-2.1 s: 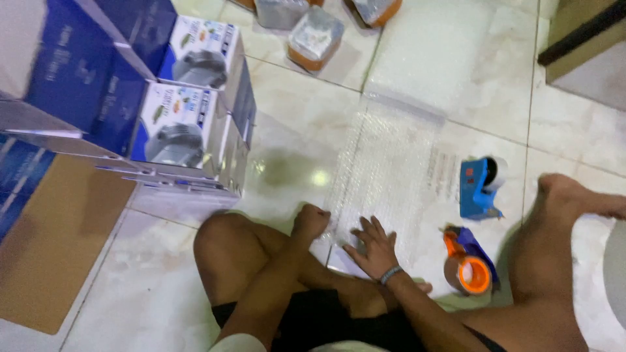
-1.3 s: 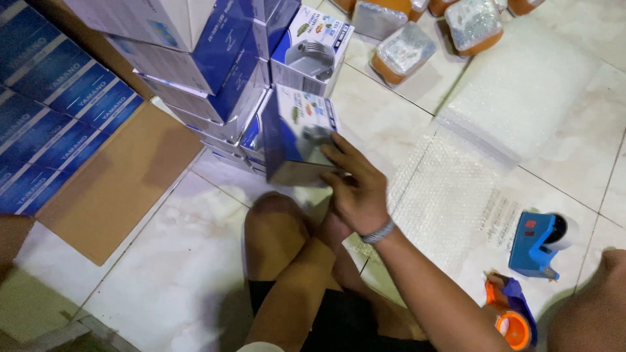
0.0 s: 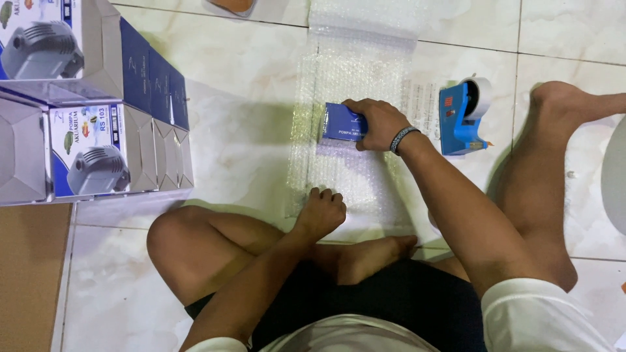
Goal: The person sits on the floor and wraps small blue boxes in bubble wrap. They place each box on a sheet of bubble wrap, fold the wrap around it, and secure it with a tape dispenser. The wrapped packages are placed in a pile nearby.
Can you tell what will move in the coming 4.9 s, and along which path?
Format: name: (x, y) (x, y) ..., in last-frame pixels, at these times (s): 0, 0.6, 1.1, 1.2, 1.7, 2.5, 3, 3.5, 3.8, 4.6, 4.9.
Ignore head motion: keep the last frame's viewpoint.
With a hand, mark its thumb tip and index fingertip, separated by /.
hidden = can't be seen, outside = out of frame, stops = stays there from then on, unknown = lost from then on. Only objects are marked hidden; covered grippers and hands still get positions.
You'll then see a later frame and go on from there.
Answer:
blue and white aquarium pump box: (347, 123) (347, 182) (346, 185) (346, 185) (332, 179) (336, 166) (339, 166) (344, 165) (339, 168) (342, 190) (327, 187)
bubble wrap sheet: (350, 142) (344, 156) (343, 165) (344, 168) (336, 185) (343, 170) (345, 170) (338, 171) (336, 176) (345, 193) (330, 196)
left hand: (337, 207)/(333, 209) (336, 175)/(329, 166) (337, 172)/(327, 163) (337, 172)/(327, 147) (315, 175)/(309, 162) (338, 192)/(336, 164) (339, 192)/(336, 168) (341, 193)/(334, 177) (363, 246)/(347, 239) (343, 193)/(342, 171) (329, 186)/(313, 145)
right hand: (358, 148)/(345, 103) (346, 193)/(335, 169) (348, 138)/(350, 124) (350, 143)/(351, 130) (337, 204)/(339, 179) outside/(591, 109) (475, 157)/(477, 160) (355, 184)/(388, 172) (345, 195)/(314, 155) (352, 185)/(356, 164) (343, 196)/(342, 170)

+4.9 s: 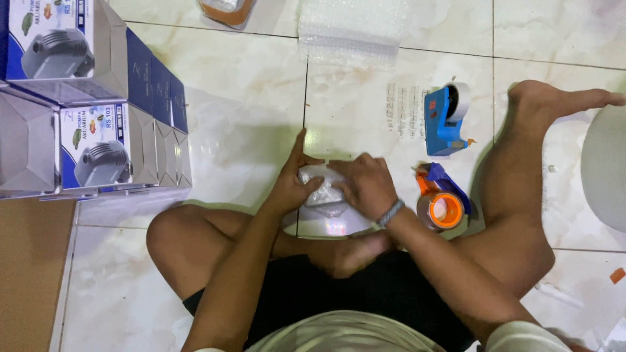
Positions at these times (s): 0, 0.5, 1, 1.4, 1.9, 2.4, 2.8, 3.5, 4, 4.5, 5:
blue and white aquarium pump box: (323, 190) (343, 178) (351, 178) (347, 179) (356, 181) (347, 201) (346, 169) (335, 169) (337, 173) (338, 180) (346, 180)
bubble wrap sheet: (323, 190) (343, 178) (351, 178) (347, 179) (356, 181) (347, 201) (346, 165) (335, 163) (337, 169) (338, 180) (346, 180)
orange and blue handheld tape dispenser: (442, 198) (442, 198) (442, 198) (442, 198) (442, 198) (442, 198) (442, 198) (442, 198) (442, 198) (442, 198) (424, 201)
left hand: (322, 181)/(306, 143) (348, 206)/(347, 189) (352, 209)/(352, 203) (351, 209)/(348, 204) (363, 215)/(351, 189) (312, 182)/(296, 179) (337, 205)/(317, 148) (337, 198)/(330, 164) (328, 168)/(291, 124) (331, 206)/(339, 179) (330, 189)/(341, 179)
right hand: (335, 190)/(333, 166) (425, 142)/(462, 125) (465, 123)/(471, 131) (468, 160)/(468, 166) (362, 181)/(378, 176) (352, 168)/(345, 164) (378, 163)/(370, 142) (339, 193)/(341, 166) (351, 169)/(375, 140) (343, 196)/(349, 171) (433, 209)/(440, 191)

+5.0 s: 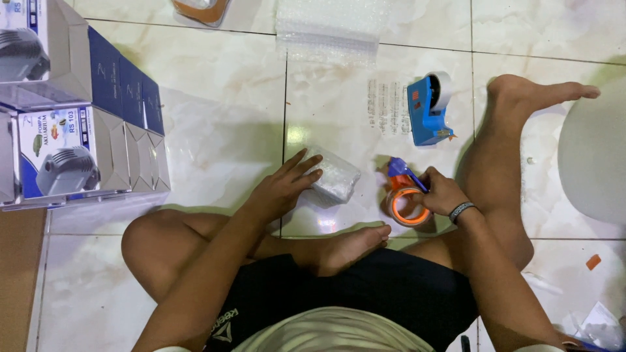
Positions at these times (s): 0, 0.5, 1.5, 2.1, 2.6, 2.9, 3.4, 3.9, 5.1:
blue and white aquarium pump box: (326, 176) (316, 173) (258, 154) (331, 162) (278, 151) (277, 149) (305, 159) (291, 155) outside
bubble wrap sheet: (326, 176) (316, 173) (258, 154) (331, 162) (278, 151) (277, 149) (305, 159) (291, 155) outside
orange and blue handheld tape dispenser: (406, 194) (366, 190) (324, 183) (386, 183) (334, 172) (334, 165) (364, 181) (398, 186) (387, 189)
left hand: (309, 186)/(320, 175) (305, 186)/(314, 175) (302, 195)/(325, 149) (330, 190)/(326, 147) (275, 169)/(271, 123) (301, 186)/(306, 135) (305, 174)/(294, 135) (288, 152)/(275, 125) (179, 283)/(149, 273)
right hand: (415, 201)/(422, 183) (369, 216)/(362, 183) (328, 199)/(324, 177) (385, 199)/(380, 180) (335, 187)/(333, 169) (333, 185)/(332, 162) (371, 202)/(363, 181) (376, 186)/(399, 144) (303, 143)/(321, 123)

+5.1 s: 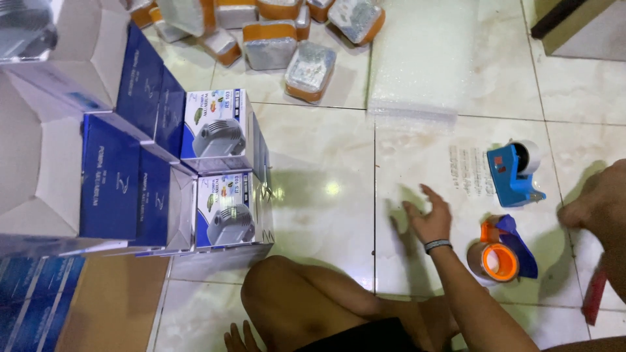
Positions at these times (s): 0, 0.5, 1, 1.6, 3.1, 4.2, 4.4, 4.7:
orange and blue handheld tape dispenser: (501, 250) (520, 231) (540, 237) stops
bubble wrap sheet: hidden hidden hidden (433, 46) (437, 120) (424, 138) (421, 168) (408, 175)
right hand: (407, 204)/(421, 185) (493, 235)/(540, 219) (419, 202)/(423, 167) (416, 108)/(421, 88) (408, 186)/(411, 186) (408, 211)/(406, 206) (402, 237)/(402, 234) (407, 229)/(406, 210)

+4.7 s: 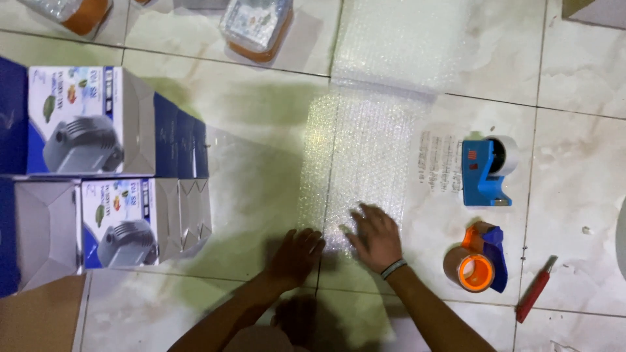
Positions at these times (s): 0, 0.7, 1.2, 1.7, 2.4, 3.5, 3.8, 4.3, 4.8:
blue and white aquarium pump box: (86, 121) (125, 112) (366, 189) (341, 182) (330, 215) (343, 217) (339, 214) (337, 217) (336, 211)
bubble wrap sheet: (357, 171) (344, 186) (339, 193) (333, 198) (327, 190) (334, 181) (332, 181) (340, 196) (341, 213)
left hand: (309, 254)/(320, 242) (303, 254)/(306, 249) (301, 251)/(301, 255) (312, 256)/(310, 263) (327, 233)/(325, 238) (326, 210)/(324, 201) (323, 206)/(321, 195) (326, 208)/(305, 177) (318, 241)/(303, 215)
right hand: (345, 237)/(349, 213) (162, 168)/(128, 133) (387, 211)/(385, 190) (356, 213)/(345, 172) (331, 216)/(324, 204) (347, 229)/(336, 196) (355, 166)/(355, 145) (340, 181)/(341, 168) (343, 225)/(337, 214)

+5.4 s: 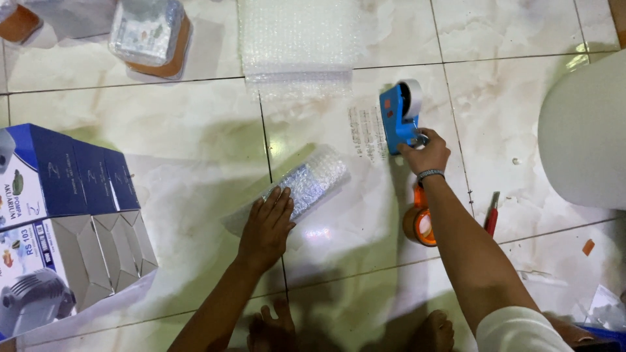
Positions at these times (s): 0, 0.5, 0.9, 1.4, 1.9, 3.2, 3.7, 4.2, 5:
blue and white aquarium pump box: (295, 191) (295, 192) (294, 190) (283, 203) (292, 199) (295, 211) (302, 202) (299, 205) (270, 202)
bubble wrap sheet: (291, 191) (290, 192) (289, 191) (280, 204) (292, 193) (295, 211) (302, 202) (299, 205) (270, 202)
left hand: (296, 225)/(294, 203) (297, 224)/(294, 203) (297, 223)/(296, 206) (305, 246)/(300, 233) (291, 222)/(254, 189) (295, 228)/(301, 214) (306, 234)/(304, 221) (305, 236)/(302, 223) (256, 196)/(232, 185)
right hand: (402, 148)/(419, 133) (411, 134)/(413, 135) (335, 178)/(338, 176) (313, 217)/(294, 182) (295, 227)/(312, 186) (307, 223)/(301, 215) (401, 112)/(412, 124) (410, 158)/(419, 155) (275, 179)/(295, 153)

